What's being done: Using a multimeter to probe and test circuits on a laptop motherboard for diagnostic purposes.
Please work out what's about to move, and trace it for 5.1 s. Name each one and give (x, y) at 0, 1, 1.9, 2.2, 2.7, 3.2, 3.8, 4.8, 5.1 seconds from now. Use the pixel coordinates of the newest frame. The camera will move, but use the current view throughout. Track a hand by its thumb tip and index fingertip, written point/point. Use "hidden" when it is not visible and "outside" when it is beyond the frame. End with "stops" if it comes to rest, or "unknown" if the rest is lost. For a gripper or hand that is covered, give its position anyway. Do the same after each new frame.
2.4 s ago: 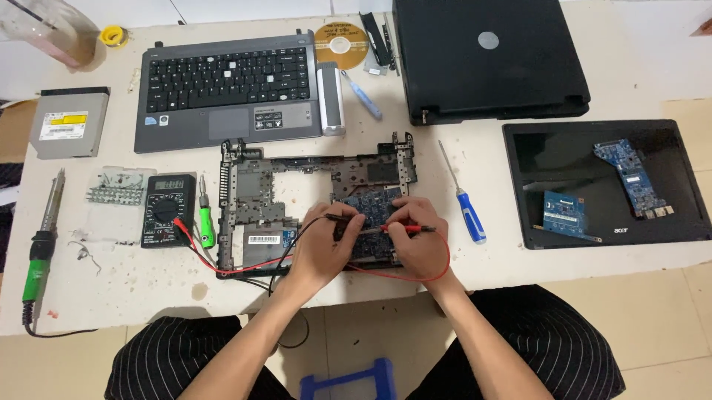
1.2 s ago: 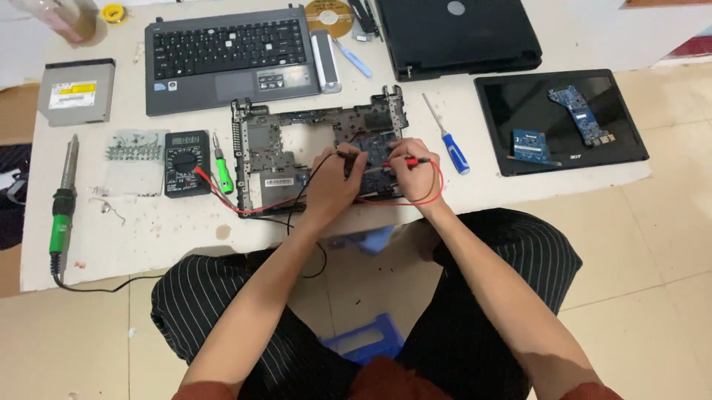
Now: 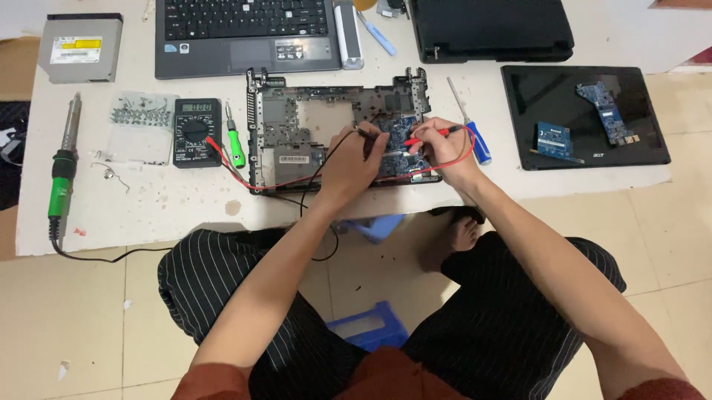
red multimeter probe: (433, 134) (427, 148) stops

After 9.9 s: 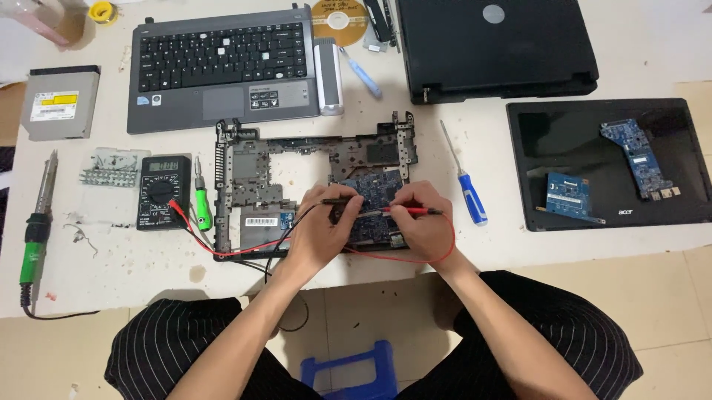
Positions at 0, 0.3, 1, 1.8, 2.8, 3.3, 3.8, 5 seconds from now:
red multimeter probe: (413, 210) (413, 210) (412, 206) (413, 201) (356, 206) (353, 206) (355, 206) (456, 181)
black multimeter probe: (340, 201) (341, 201) (340, 201) (340, 201) (335, 218) (333, 218) (334, 217) (328, 191)
left hand: (359, 195)/(358, 202) (359, 196)/(358, 205) (358, 195)/(357, 204) (359, 195)/(357, 204) (361, 208)/(366, 205) (354, 204)/(365, 204) (356, 209)/(364, 208) (352, 187)/(360, 182)
right hand: (394, 205)/(394, 203) (395, 202)/(394, 201) (395, 201)/(393, 199) (397, 190)/(393, 189) outside (507, 382)/(510, 384) unknown

